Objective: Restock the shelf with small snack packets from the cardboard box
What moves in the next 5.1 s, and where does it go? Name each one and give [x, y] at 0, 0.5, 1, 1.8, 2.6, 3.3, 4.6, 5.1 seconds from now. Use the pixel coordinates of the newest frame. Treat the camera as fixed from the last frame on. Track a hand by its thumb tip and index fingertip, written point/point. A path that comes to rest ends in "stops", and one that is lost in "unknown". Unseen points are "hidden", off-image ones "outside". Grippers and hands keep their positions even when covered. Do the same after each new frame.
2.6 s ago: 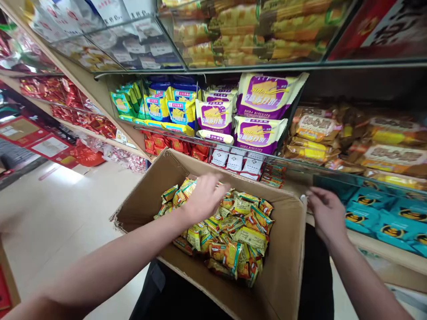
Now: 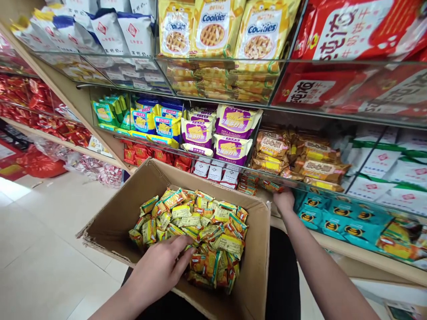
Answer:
orange and green snack packet: hidden hidden hidden hidden [219, 245] [222, 255] [224, 243] [284, 210]
left hand: [190, 249]/[194, 249] [194, 241]/[199, 241] [197, 239]/[201, 239] [183, 236]/[196, 221] [211, 259]/[213, 223] [203, 228]/[199, 247] [216, 229]/[216, 232] [208, 258]/[210, 257]
right hand: [271, 185]/[275, 188] [268, 176]/[269, 176] [263, 179]/[263, 178] [269, 215]/[270, 211] [238, 238]/[230, 233] [244, 250]/[235, 249] [222, 262]/[226, 244] [284, 214]/[288, 210]

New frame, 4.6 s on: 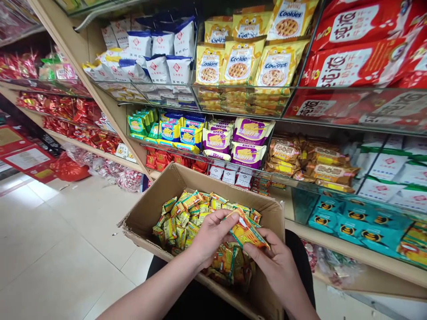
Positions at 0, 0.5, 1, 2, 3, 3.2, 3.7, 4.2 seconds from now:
orange and green snack packet: [246, 231] [298, 210] [279, 189] hidden hidden hidden hidden hidden
orange and green snack packet: hidden hidden hidden hidden [238, 226] [238, 230] [238, 237] [244, 237]
left hand: [241, 217]/[240, 222] [231, 245]/[232, 247] [231, 244]/[235, 247] [225, 248]/[232, 237] [228, 212]/[231, 220] [228, 213]/[227, 228] [225, 215]/[223, 233] [229, 217]/[225, 237]
right hand: [245, 246]/[246, 234] [298, 214]/[302, 211] [278, 186]/[281, 185] [282, 193]/[284, 191] [254, 221]/[247, 223] [256, 223]/[250, 224] [259, 227]/[249, 226] [264, 230]/[252, 234]

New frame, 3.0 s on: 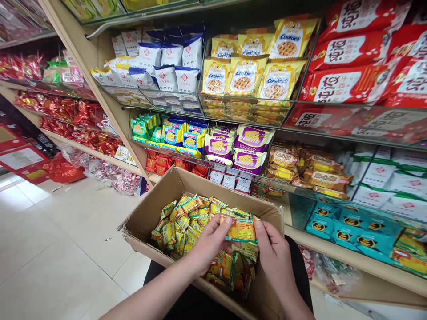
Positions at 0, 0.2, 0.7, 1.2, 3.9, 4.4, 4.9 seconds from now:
orange and green snack packet: [240, 229] [240, 234] [241, 240] [246, 240] hidden hidden hidden
left hand: [231, 216]/[234, 223] [231, 217]/[229, 231] [228, 218]/[226, 236] [232, 221]/[228, 240] [206, 239]/[211, 217] [208, 200]/[204, 198] [233, 202]/[229, 213]
right hand: [256, 224]/[249, 227] [258, 226]/[251, 228] [261, 230]/[251, 229] [266, 233]/[254, 238] [277, 226]/[274, 220] unknown

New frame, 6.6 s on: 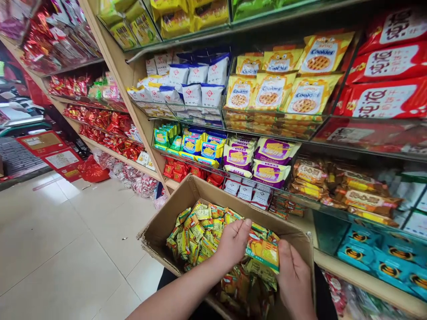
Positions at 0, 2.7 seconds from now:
left hand: [252, 220]/[242, 238] [224, 214]/[225, 215]

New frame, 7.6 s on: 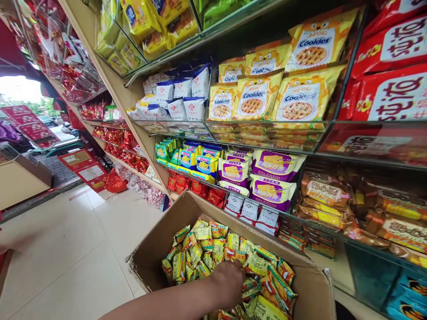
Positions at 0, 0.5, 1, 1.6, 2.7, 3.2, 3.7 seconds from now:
orange and green snack packet: hidden [260, 288] [256, 283] [247, 276] [259, 270] [339, 257] hidden
left hand: [241, 300]/[240, 288] [261, 298]/[254, 272] [244, 275]/[243, 265] [230, 250]/[231, 267] [226, 249]/[233, 258] [209, 300]/[217, 299] [215, 293]/[219, 297]

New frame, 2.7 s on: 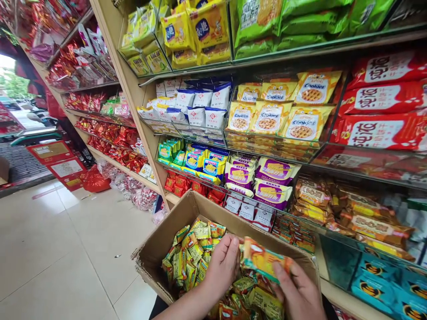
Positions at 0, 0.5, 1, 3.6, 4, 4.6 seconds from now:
orange and green snack packet: [264, 260] [321, 251] hidden hidden hidden hidden
yellow snack packet: hidden hidden hidden [265, 264] [267, 269] [276, 281]
left hand: [240, 240]/[244, 249] [220, 290]/[226, 289] [225, 284]/[228, 288] [251, 234]/[251, 247] [249, 231]/[241, 249] [258, 246]/[253, 263]
right hand: [267, 267]/[266, 261] [324, 258]/[328, 258] unknown

